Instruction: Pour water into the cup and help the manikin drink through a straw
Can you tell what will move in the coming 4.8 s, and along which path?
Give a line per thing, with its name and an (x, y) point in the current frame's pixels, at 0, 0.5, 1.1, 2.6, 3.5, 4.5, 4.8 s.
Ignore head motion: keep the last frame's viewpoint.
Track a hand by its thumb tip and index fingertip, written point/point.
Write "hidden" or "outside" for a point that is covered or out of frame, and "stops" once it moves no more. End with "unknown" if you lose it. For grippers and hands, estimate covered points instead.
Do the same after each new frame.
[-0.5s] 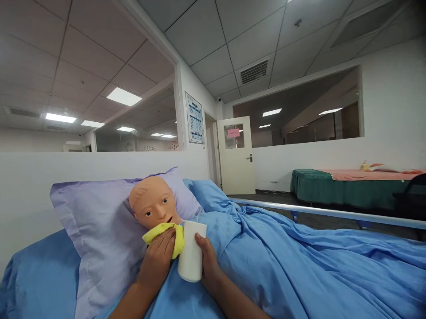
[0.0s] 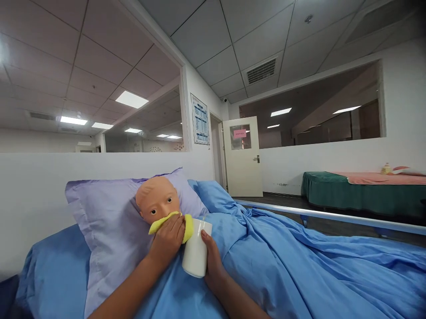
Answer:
white cup with straw: (196, 248) (197, 247) (197, 246) (195, 247) (138, 262) outside outside
yellow cloth: (172, 223) (179, 225) (173, 236) (171, 240) outside outside outside
left hand: (181, 228)/(186, 220) (187, 228)/(192, 221) (182, 240)/(187, 233) (171, 246)/(182, 235) outside outside outside

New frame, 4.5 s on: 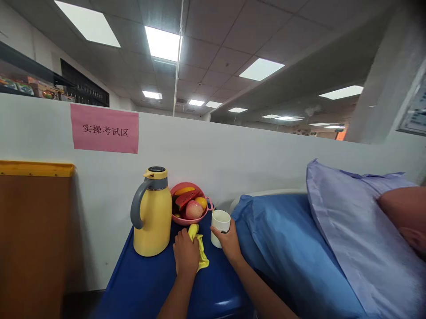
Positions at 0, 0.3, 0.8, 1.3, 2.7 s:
left hand: (193, 237)/(190, 233) (191, 236)/(189, 223) (192, 238)/(192, 221) unknown
right hand: (211, 225)/(222, 215) (216, 223)/(226, 215) (218, 224)/(228, 216) (216, 227)/(226, 215) (217, 231)/(220, 226)

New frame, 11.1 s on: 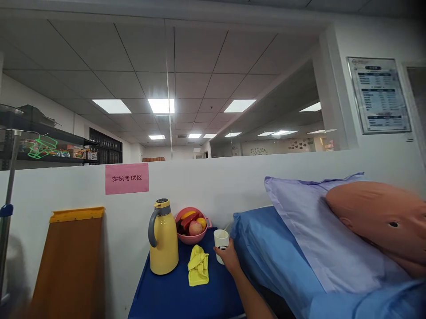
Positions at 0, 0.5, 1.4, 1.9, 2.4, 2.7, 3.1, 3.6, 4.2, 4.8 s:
white cup with straw: (222, 245) (221, 246) (211, 252) (198, 265) (173, 250) (167, 294) (180, 307) outside outside outside
yellow thermos jug: (163, 238) (163, 238) (152, 252) (124, 239) outside outside (40, 206) (114, 216) (139, 228) (138, 227)
right hand: (216, 246)/(223, 238) (216, 247)/(222, 237) (204, 253)/(206, 230) (186, 264)/(193, 238) (152, 242)/(174, 219) (140, 279)/(170, 239) (149, 299)/(179, 249) outside/(196, 260) (197, 317)/(209, 279) outside/(209, 274)

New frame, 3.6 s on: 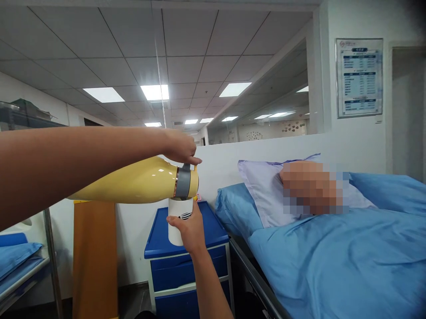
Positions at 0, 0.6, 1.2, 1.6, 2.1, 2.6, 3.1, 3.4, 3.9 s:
white cup with straw: (179, 221) (187, 227) (187, 226) (191, 226) (196, 226) (200, 226) (198, 227) (196, 227) (197, 232)
yellow thermos jug: (136, 182) (147, 191) (147, 190) (153, 190) (162, 189) (163, 190) (158, 192) (160, 192) (155, 207)
left hand: (199, 163)/(177, 159) (201, 175)/(185, 174) (205, 173)/(188, 173) (213, 169)/(193, 170) (222, 169)/(202, 169) (224, 171)/(203, 170) (218, 173)/(199, 173) (219, 173)/(200, 173) (200, 165)/(185, 172)
right hand: (168, 218)/(177, 202) (179, 224)/(186, 213) (178, 223)/(185, 210) (182, 224)/(188, 209) (188, 224)/(195, 212) (192, 223)/(198, 211) unknown

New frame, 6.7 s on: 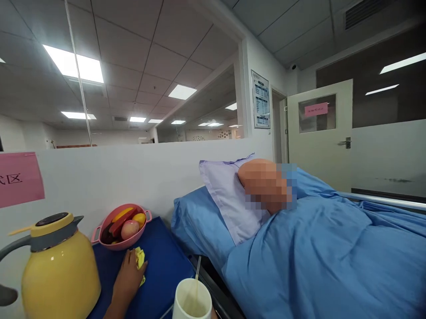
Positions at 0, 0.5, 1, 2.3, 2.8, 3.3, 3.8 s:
white cup with straw: hidden hidden outside (331, 227) (320, 230) stops
yellow cloth: (140, 264) (135, 280) hidden (259, 226) (262, 231) stops
left hand: (143, 262)/(135, 252) (120, 302)/(131, 279) unknown

